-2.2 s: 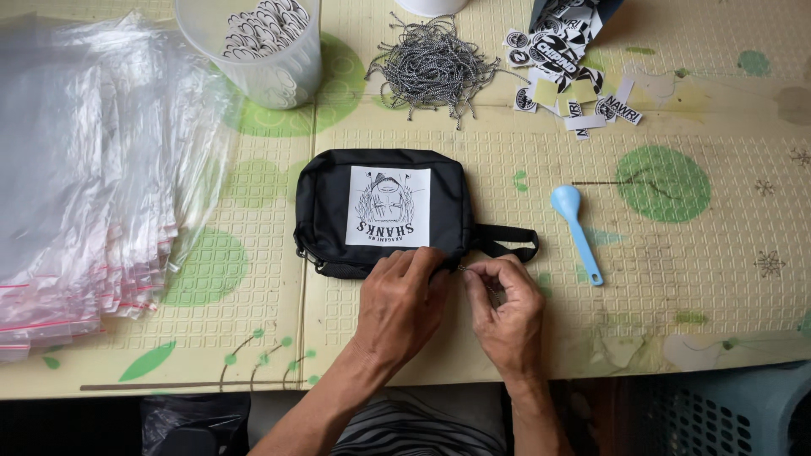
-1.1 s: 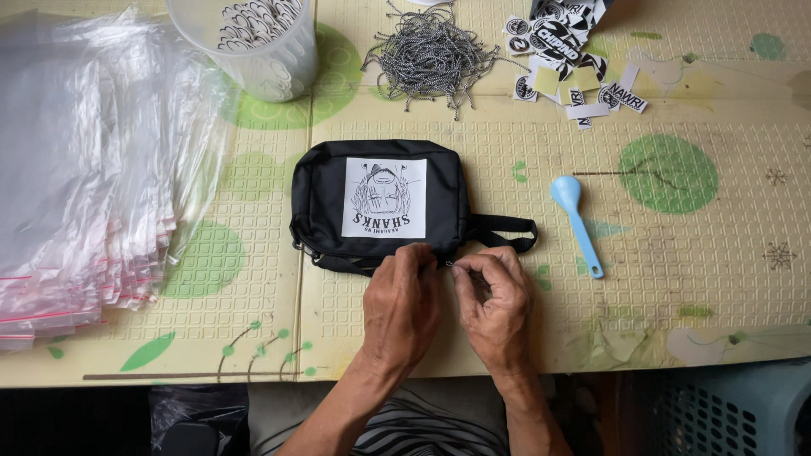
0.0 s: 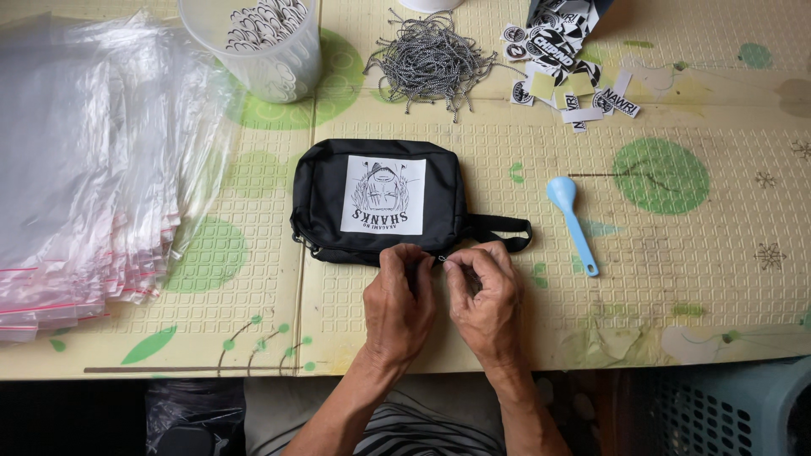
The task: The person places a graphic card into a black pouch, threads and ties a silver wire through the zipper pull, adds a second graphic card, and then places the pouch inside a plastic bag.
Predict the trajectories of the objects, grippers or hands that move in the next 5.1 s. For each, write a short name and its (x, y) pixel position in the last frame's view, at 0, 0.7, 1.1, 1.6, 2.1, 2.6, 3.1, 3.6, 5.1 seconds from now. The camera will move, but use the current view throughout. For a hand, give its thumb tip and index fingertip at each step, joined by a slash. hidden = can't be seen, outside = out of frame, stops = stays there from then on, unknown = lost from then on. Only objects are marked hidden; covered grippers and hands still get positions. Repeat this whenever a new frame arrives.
thin silver-gray tag string: (447, 260) (442, 260) (442, 262) (443, 259) (436, 258) (434, 257) (446, 239) (440, 237) (439, 241)
left hand: (425, 261)/(418, 253) (425, 264)/(425, 268) (432, 263)/(431, 274) (416, 262)/(420, 265) (421, 256)/(417, 260) (422, 257)/(417, 257) (429, 235)/(422, 225) (433, 230)/(425, 220) (427, 242)/(424, 222)
right hand: (451, 261)/(450, 263) (448, 260)/(445, 264) (450, 262)/(445, 265) (452, 258)/(444, 259) (445, 258)/(441, 261) (442, 260)/(441, 262) (456, 237)/(452, 242) (446, 239)/(447, 245) (443, 242)/(444, 247)

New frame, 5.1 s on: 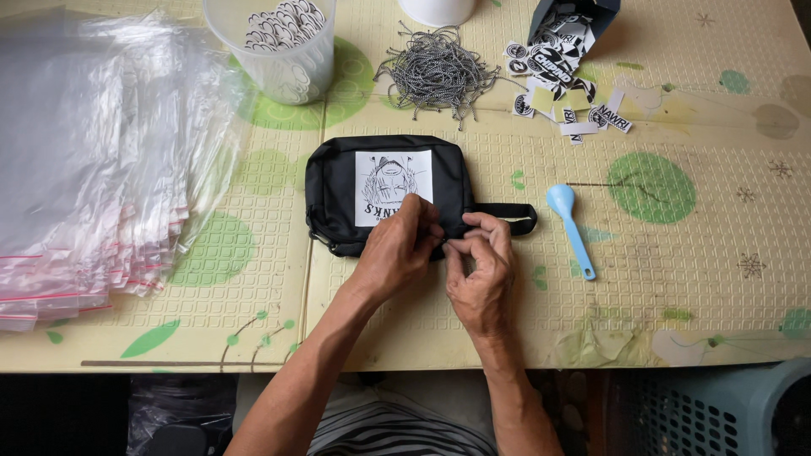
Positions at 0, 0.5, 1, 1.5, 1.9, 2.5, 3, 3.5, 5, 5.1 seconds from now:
thin silver-gray tag string: (446, 242) (445, 243) (445, 243) (443, 241) (443, 242) (437, 241) (429, 237) (430, 236) (443, 244) (444, 245)
left hand: (434, 243)/(432, 224) (433, 243)/(434, 228) (435, 245)/(433, 225) (433, 236)/(430, 222) (433, 236)/(431, 225) (426, 234)/(425, 222) (421, 231)/(418, 219) (417, 222)/(414, 213) outside/(289, 0) outside/(286, 15)
right hand: (450, 243)/(451, 248) (447, 240)/(450, 245) (446, 241)/(450, 244) (449, 243)/(452, 250) (447, 243)/(447, 243) (438, 246)/(438, 236) (426, 238)/(428, 234) (430, 235)/(426, 239) stops

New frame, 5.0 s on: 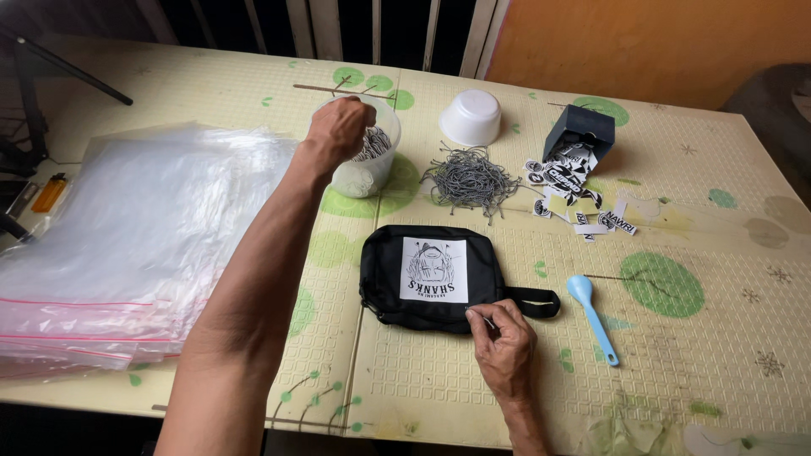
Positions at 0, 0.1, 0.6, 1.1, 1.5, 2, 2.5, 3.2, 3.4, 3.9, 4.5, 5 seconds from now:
white die-cut graphic tag: hidden hidden hidden hidden hidden hidden (354, 125) (421, 210) (461, 285) (474, 293) (472, 296) (474, 301)
left hand: (356, 115)/(368, 127) (367, 125)/(363, 136) (364, 130)/(365, 138) (355, 124)/(355, 129) (349, 122)/(360, 120) (351, 109)/(363, 107) (350, 104)/(353, 112) (403, 219)/(409, 214) (443, 295)/(450, 292) (459, 312)/(464, 304) (466, 301)/(468, 298) (469, 308)/(470, 303)

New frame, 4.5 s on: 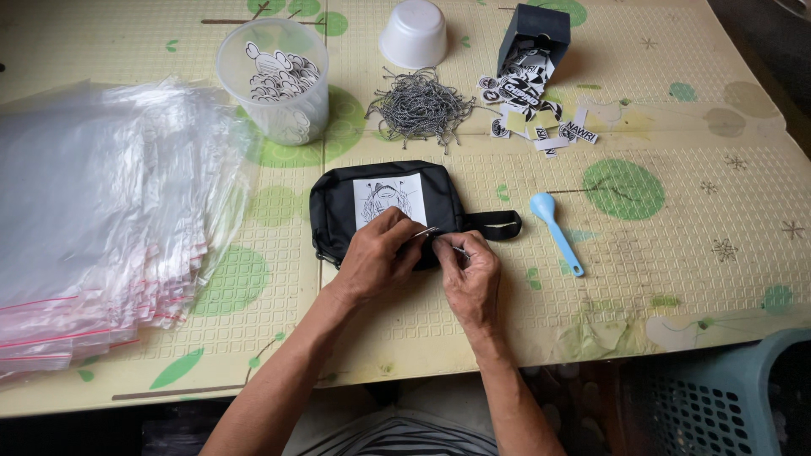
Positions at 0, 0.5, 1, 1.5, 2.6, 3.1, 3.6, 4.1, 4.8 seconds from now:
white die-cut graphic tag: (426, 232) (429, 236) (430, 240) (428, 243) (433, 248) stops
left hand: (420, 238)/(422, 234) (424, 244)/(424, 239) (417, 250)/(424, 249) (422, 242)/(421, 241) (439, 260)/(432, 244) (438, 265)/(443, 244) (429, 270)/(452, 220) (438, 253)/(443, 249) (438, 249)/(439, 246)
right hand: (436, 241)/(436, 244) (438, 239)/(436, 243) (440, 240)/(437, 242) (440, 242)/(436, 244) (446, 245)/(440, 245) (447, 249)/(441, 254) (450, 248)/(443, 254) (449, 249)/(442, 250) (473, 250)/(468, 244)

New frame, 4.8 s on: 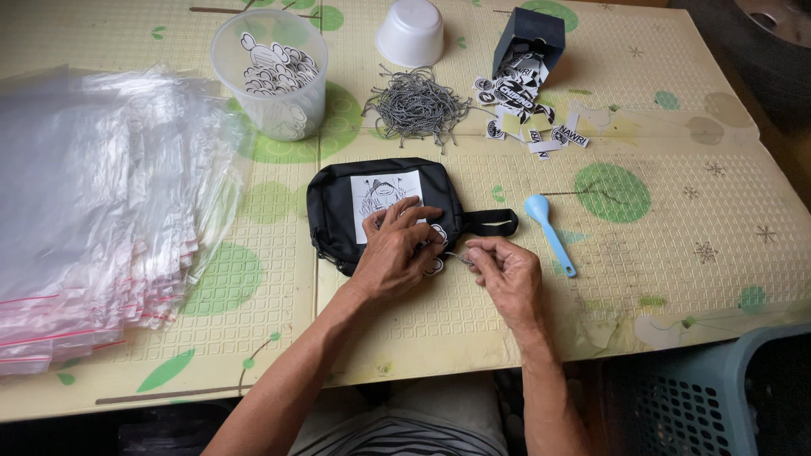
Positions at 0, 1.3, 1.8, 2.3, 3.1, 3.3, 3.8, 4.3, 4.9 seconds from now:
thin silver-gray tag string: (456, 256) (446, 251) (442, 250) (441, 252) (439, 253) (450, 251) (449, 252) (447, 258) (445, 262)
right hand: (472, 250)/(467, 244) (451, 254)/(449, 254) (444, 252)/(445, 251) (448, 253)/(448, 253) (444, 252)/(444, 250) (462, 253)/(459, 245) (460, 255)/(455, 250) (457, 262)/(457, 264) (461, 263)/(458, 264)

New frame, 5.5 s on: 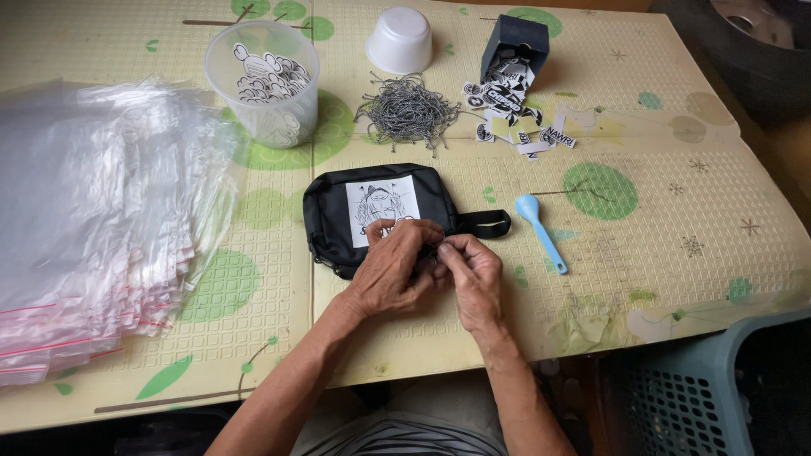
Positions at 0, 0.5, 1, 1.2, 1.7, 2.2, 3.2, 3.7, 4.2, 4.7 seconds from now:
thin silver-gray tag string: (438, 248) (438, 250) (439, 256) (431, 264) (445, 264) (444, 272) (433, 258) (430, 262) (435, 248) (436, 250)
left hand: (433, 266)/(436, 247) (436, 261)/(436, 252) (431, 247)/(429, 249) stops
right hand: (443, 245)/(439, 247) (443, 248)/(440, 248) (445, 252)/(447, 249) (434, 267)/(432, 265) (454, 255)/(443, 248) (450, 254)/(440, 251) (436, 260)/(431, 266) (431, 264)/(426, 271) (436, 253)/(433, 256) (440, 247)/(436, 252)

